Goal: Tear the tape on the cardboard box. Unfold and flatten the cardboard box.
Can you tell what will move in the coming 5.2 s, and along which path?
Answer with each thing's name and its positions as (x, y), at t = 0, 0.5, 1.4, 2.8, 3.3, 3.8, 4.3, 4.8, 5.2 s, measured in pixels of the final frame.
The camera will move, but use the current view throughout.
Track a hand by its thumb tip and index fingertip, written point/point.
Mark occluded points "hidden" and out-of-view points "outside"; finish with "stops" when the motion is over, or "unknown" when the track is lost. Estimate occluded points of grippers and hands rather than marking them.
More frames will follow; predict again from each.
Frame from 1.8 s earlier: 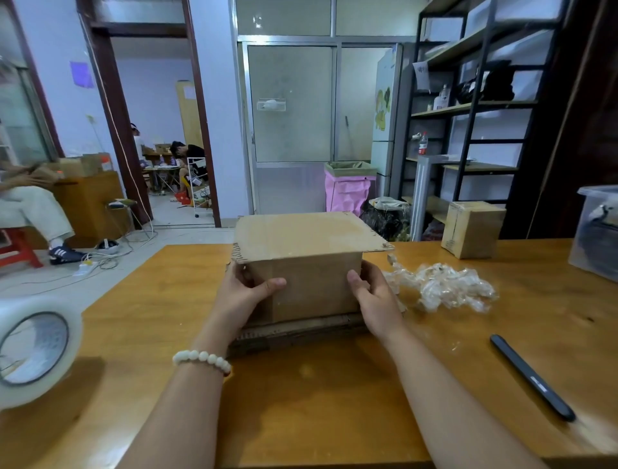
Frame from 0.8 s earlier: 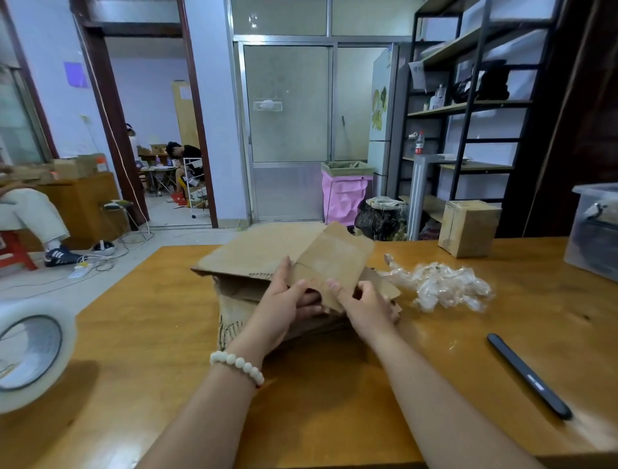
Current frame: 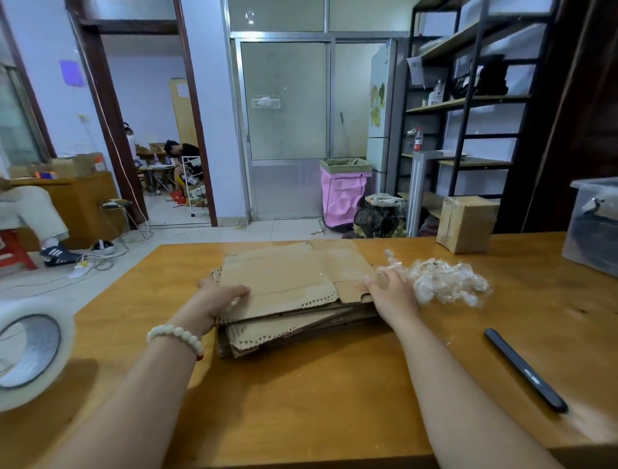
large brown cardboard box: (295, 278) (292, 278) (293, 230) (293, 281) (286, 281) stops
stack of flattened cardboard: (295, 327) (293, 330) (276, 323) (290, 332) (305, 328) stops
small taped cardboard box: (467, 224) (467, 224) (467, 224) (467, 224) (467, 224) (467, 224) (466, 222) (431, 175) (345, 209)
left hand: (251, 289)/(219, 288) (233, 277)/(230, 300) (245, 255)/(215, 228) (236, 285)/(221, 292) (296, 243)/(272, 221) (414, 208)/(384, 186) (419, 219)/(388, 198) (419, 185)/(378, 167) (346, 198)/(339, 199)
right hand: (368, 275)/(381, 266) (367, 283)/(383, 286) (363, 263)/(381, 250) (355, 285)/(368, 281) (399, 247)/(409, 250) (460, 235)/(511, 229) (449, 238)/(504, 225) (420, 194)/(461, 169) (359, 204)/(357, 210)

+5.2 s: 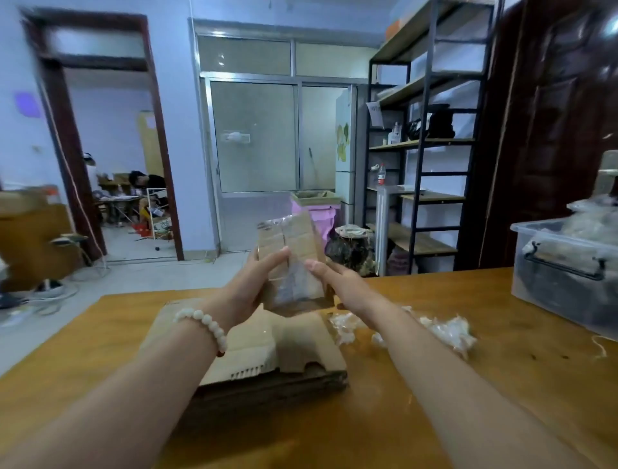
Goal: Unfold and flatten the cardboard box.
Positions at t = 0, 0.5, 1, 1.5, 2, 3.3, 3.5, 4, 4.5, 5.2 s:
small taped cardboard box: (292, 263) (228, 298) (257, 290) (266, 299) (268, 304) (274, 308) stops
left hand: (291, 253)/(286, 251) (213, 288)/(201, 294) (242, 298)/(219, 299) (259, 324)/(223, 287) (269, 322)/(226, 286) (271, 338)/(234, 286) (276, 342)/(236, 286) (277, 343)/(236, 285) (277, 346)/(236, 287) (277, 348)/(235, 288)
right hand: (304, 260)/(304, 264) (252, 302)/(263, 288) (275, 294)/(279, 282) (305, 304)/(296, 288) (299, 285)/(301, 292) (274, 311)/(293, 279) (273, 313)/(294, 286) (275, 312)/(295, 289) (274, 311)/(293, 292) (266, 318)/(291, 298)

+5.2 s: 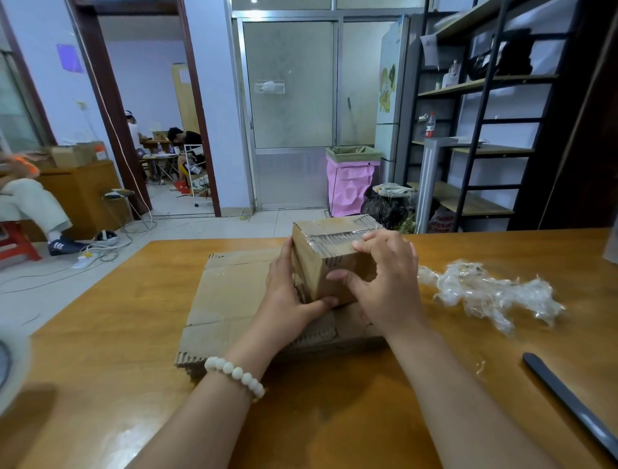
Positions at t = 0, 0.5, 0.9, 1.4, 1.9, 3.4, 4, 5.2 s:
right hand: (327, 265)/(354, 245) (323, 275)/(348, 249) (316, 287)/(345, 247) (320, 278)/(348, 248) (321, 282)/(343, 250) (329, 275)/(342, 249) (334, 268)/(343, 251) (351, 247)/(347, 246)

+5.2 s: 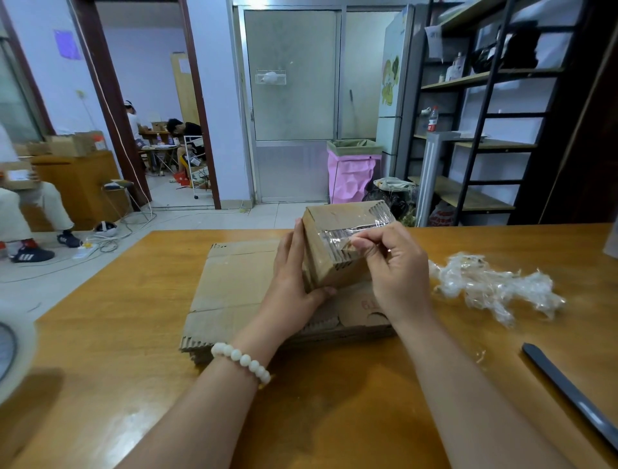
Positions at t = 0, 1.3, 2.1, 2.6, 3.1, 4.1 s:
small taped cardboard box: (346, 244) (331, 232) (320, 238) (308, 242) stops
left hand: (332, 286)/(299, 214) (325, 267)/(298, 212) (341, 273)/(292, 217) (342, 273)/(265, 219) (330, 270)/(261, 216) (334, 269)/(264, 216)
right hand: (355, 236)/(351, 236) (360, 239)/(360, 260) (364, 234)/(359, 246) (356, 233)/(347, 243) (382, 230)/(362, 238) (328, 253)/(335, 255)

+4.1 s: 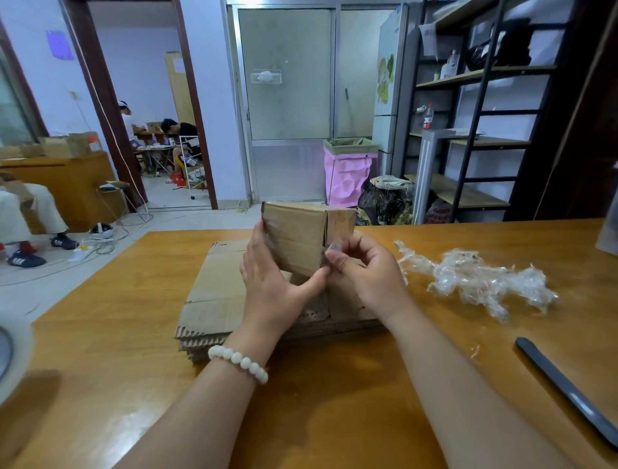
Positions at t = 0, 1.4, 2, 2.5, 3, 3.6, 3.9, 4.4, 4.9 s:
left hand: (330, 267)/(260, 216) (333, 280)/(267, 222) (328, 284)/(267, 223) (327, 285)/(267, 226) (336, 282)/(270, 223) (318, 264)/(263, 228) (324, 266)/(261, 228) (335, 269)/(268, 230) (322, 267)/(266, 229)
right hand: (324, 252)/(331, 253) (318, 262)/(338, 246) (342, 247)/(347, 256) (337, 242)/(339, 251) (352, 233)/(344, 234) (358, 230)/(346, 239) (331, 244)/(350, 232) (320, 254)/(333, 269) (344, 254)/(350, 253)

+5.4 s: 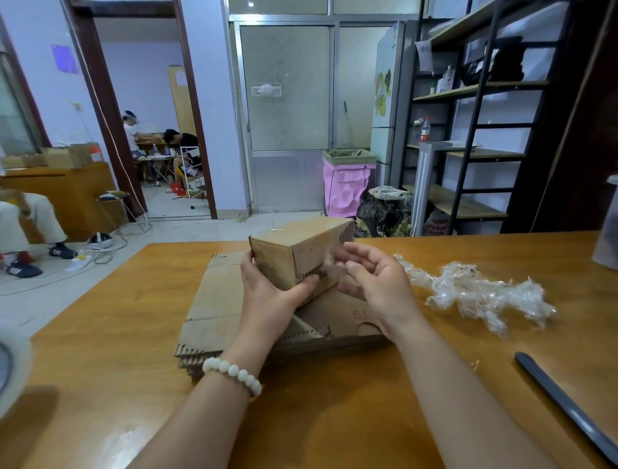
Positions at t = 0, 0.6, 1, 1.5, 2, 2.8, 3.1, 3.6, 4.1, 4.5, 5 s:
small taped cardboard box: (301, 254) (307, 255) (315, 258) (321, 261) (313, 259) (317, 250) (316, 254) (311, 254) (311, 252) (308, 252) (304, 247)
left hand: (316, 277)/(254, 241) (322, 282)/(259, 242) (332, 296)/(264, 239) (332, 294)/(270, 237) (326, 290)/(262, 239) (266, 246)/(292, 246) (302, 257)/(256, 230) (317, 278)/(255, 236) (327, 288)/(257, 236) (325, 292)/(259, 235) (317, 283)/(258, 235)
right hand: (345, 262)/(339, 243) (340, 272)/(331, 266) (334, 265)/(338, 271) (360, 257)/(365, 265) (340, 266)/(348, 261) (328, 276)/(360, 225) (349, 256)/(359, 235) (335, 260)/(342, 280) (363, 247)/(348, 285) (354, 251)/(346, 278) (340, 255)/(338, 286)

